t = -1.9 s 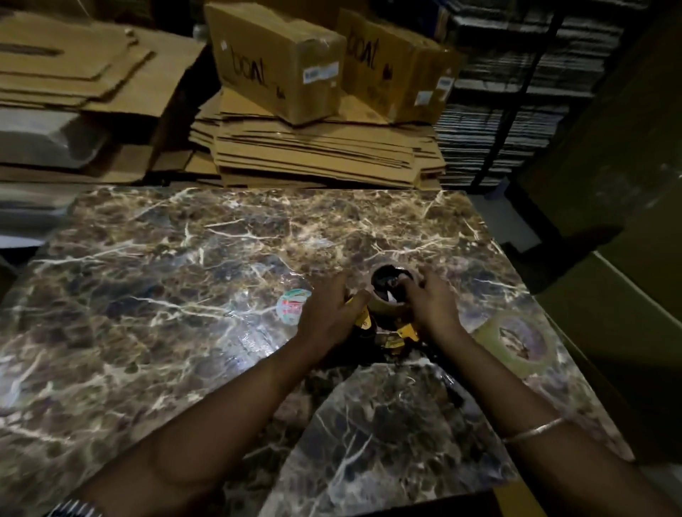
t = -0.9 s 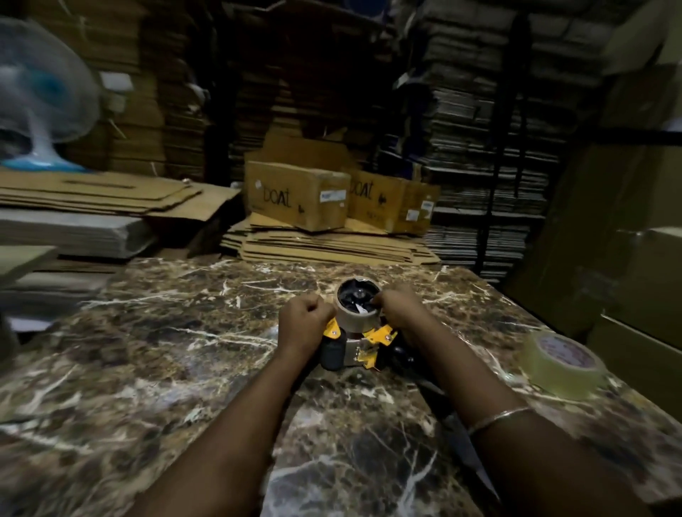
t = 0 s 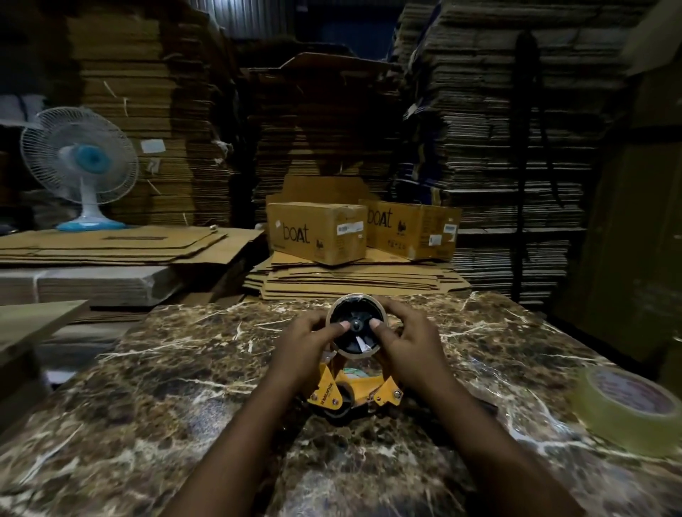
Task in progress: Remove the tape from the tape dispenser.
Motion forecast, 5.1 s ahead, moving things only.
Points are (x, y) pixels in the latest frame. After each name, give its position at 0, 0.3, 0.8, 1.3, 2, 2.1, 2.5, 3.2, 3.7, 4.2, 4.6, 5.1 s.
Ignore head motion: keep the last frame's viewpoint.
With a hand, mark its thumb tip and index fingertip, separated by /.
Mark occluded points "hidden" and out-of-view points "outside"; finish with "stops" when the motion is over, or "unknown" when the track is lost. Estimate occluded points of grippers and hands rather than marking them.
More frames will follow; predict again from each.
yellow and black tape dispenser: (358, 384) (356, 385) (357, 385) (361, 397) (360, 401) (362, 406) (362, 413) (360, 414) (362, 413) (361, 412) (366, 412) (378, 405)
nearly empty whitish tape roll: (357, 326) (356, 323) (357, 328) (355, 346) (357, 348) (358, 354) (356, 364) (355, 368) (355, 364) (354, 355) (384, 332) (419, 343)
left hand: (348, 323)/(347, 316) (349, 326)/(341, 315) (348, 327)/(338, 329) (351, 338)/(323, 344) (349, 342)/(329, 348) (352, 346)/(330, 352) (347, 359)/(333, 361) (352, 363)/(341, 365) (354, 362)/(340, 363) (349, 359)/(334, 362) (348, 305)/(345, 325) (462, 429)/(432, 368)
right hand: (373, 318)/(372, 296) (359, 316)/(371, 300) (362, 323)/(371, 317) (364, 339)/(371, 350) (363, 340)/(374, 351) (365, 346)/(377, 355) (363, 358)/(380, 363) (353, 363)/(376, 364) (357, 359)/(379, 359) (361, 358)/(385, 344) (399, 325)/(406, 334) (430, 334)/(443, 349)

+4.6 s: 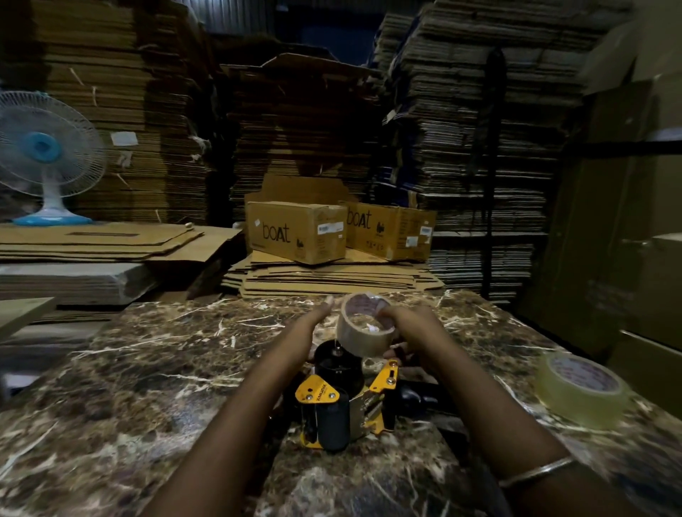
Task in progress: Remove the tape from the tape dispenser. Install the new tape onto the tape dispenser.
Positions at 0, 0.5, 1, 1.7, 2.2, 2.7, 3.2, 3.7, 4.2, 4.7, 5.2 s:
yellow and black tape dispenser: (350, 399) (361, 391) (368, 383) (350, 390) (339, 394) (335, 397) (332, 395) (330, 391) (345, 388) stops
nearly empty whitish tape roll: (367, 324) (399, 335) (397, 338) (402, 338) (408, 338) stops
full yellowish clear tape roll: (581, 389) (581, 389) (581, 389) (581, 389) (581, 389) (581, 389) (568, 381) (458, 326) (401, 293) (409, 309) (407, 319)
left hand: (333, 297)/(329, 318) (439, 408)/(411, 356) (369, 408)/(411, 395) (399, 395)/(369, 334) (381, 393)/(355, 330) (408, 354)/(392, 319) (407, 360)/(393, 326) (395, 339)/(382, 312) (365, 318)/(347, 291) (376, 326)/(356, 267) (374, 318)/(364, 285)
right hand: (380, 318)/(387, 327) (408, 327)/(420, 340) (408, 318)/(414, 341) (397, 354)/(404, 342) (409, 340)/(420, 319) (494, 347)/(500, 334) (549, 388)/(559, 379) (467, 334)/(467, 317) (436, 299)/(426, 298) (439, 316)/(415, 306) (438, 325)/(411, 315)

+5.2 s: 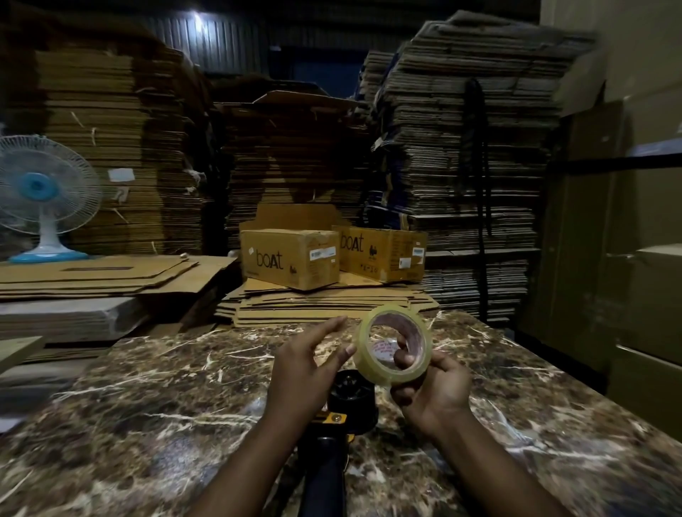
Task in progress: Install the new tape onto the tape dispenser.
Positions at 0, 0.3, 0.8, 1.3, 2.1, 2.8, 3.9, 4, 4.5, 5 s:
full yellowish clear tape roll: (392, 345) (389, 350) (387, 349) (379, 353) (363, 361) (374, 352) (347, 373) (347, 374) (346, 377) (354, 379)
left hand: (355, 347)/(345, 314) (336, 338)/(343, 326) (329, 341)/(313, 299) (364, 391)/(373, 348) (356, 339)/(344, 319) (314, 338)/(313, 366) (327, 346)/(324, 365) (327, 347)/(323, 366) (321, 360)/(322, 367) (336, 358)/(322, 377)
right hand: (422, 351)/(395, 341) (420, 354)/(391, 345) (420, 356)/(389, 350) (408, 352)/(374, 349) (384, 332)/(373, 317) (404, 341)/(392, 342) (369, 343)/(356, 354) (368, 346)/(355, 351) (371, 343)/(352, 356) (385, 352)/(363, 364)

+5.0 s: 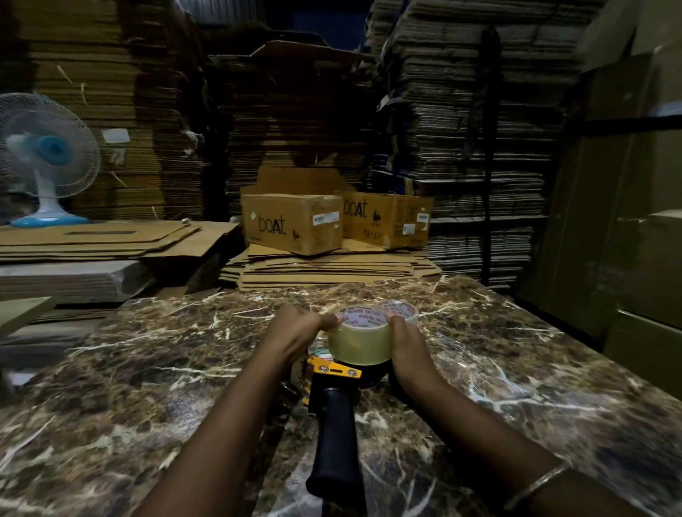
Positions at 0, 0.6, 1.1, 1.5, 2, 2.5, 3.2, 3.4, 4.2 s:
yellow and black tape dispenser: (336, 376) (329, 376) (327, 378) (327, 378) (327, 378) (326, 378) (322, 378) (320, 379) (328, 377)
full yellowish clear tape roll: (359, 335) (356, 336) (354, 347) (352, 352) (352, 356) (352, 355) (374, 354) (374, 355) (365, 356)
left hand: (341, 316)/(327, 333) (336, 321)/(320, 332) (338, 335)/(324, 338) (342, 338)/(331, 335) (340, 340)/(326, 333) (297, 320)/(296, 328) (315, 324)/(310, 330) (312, 326)/(310, 333) (314, 322)/(312, 323)
right hand: (390, 310)/(367, 323) (387, 311)/(371, 333) (393, 322)/(372, 334) (382, 319)/(371, 320) (383, 330)/(372, 343) (379, 318)/(375, 318) (292, 368)/(303, 360) (295, 366)/(303, 359) (364, 364)/(352, 307)

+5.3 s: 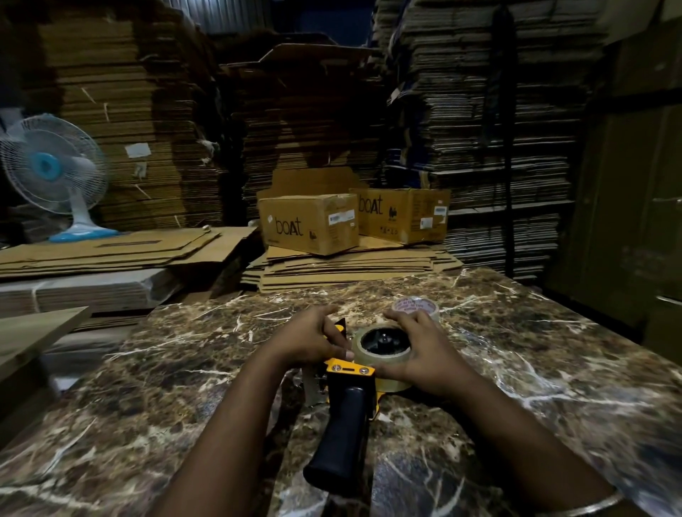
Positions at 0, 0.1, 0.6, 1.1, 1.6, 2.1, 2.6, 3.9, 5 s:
full yellowish clear tape roll: (385, 355) (384, 355) (379, 355) (374, 353) (370, 353) (367, 351) (366, 350) (368, 353) (362, 353)
left hand: (350, 358)/(349, 350) (348, 358)/(347, 351) (338, 356)/(341, 358) (331, 361)/(334, 357) (326, 361)/(328, 358) (325, 361)/(326, 360) (321, 358)/(324, 358) (321, 362)/(329, 351) (312, 375)/(314, 373)
right hand: (365, 367)/(383, 309) (366, 366)/(382, 310) (365, 369)/(379, 318) (357, 364)/(372, 316) (344, 353)/(337, 330) (350, 358)/(330, 322) (350, 358)/(334, 331) (331, 356)/(325, 346) (327, 377)/(324, 338)

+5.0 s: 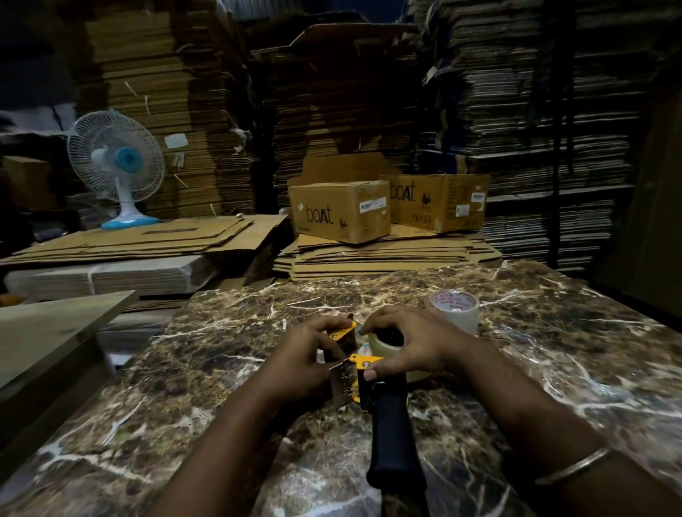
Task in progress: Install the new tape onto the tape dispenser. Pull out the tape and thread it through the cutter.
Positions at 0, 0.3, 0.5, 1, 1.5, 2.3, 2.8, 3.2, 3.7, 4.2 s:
yellow and black tape dispenser: (380, 371) (379, 371) (380, 371) (376, 372) (378, 374) (379, 378) (378, 380) (378, 385) stops
full yellowish clear tape roll: (400, 348) (397, 350) (397, 348) (395, 349) (406, 363) (408, 367) (408, 369) (407, 372) (406, 374) (409, 378)
left hand: (347, 367)/(349, 366) (337, 363)/(339, 367) (317, 371)/(316, 370) (315, 371)/(315, 373) (315, 369)/(315, 368) (286, 357)/(294, 355) (284, 357)/(290, 357) (272, 352)/(278, 351) (284, 348)/(286, 346) (286, 347)/(287, 347)
right hand: (364, 372)/(358, 330) (364, 372)/(356, 332) (361, 371)/(355, 342) (349, 351)/(344, 316) (317, 378)/(313, 332) (328, 387)/(317, 335) (323, 387)/(315, 325) (324, 395)/(310, 335) (316, 399)/(308, 339) (307, 382)/(309, 343)

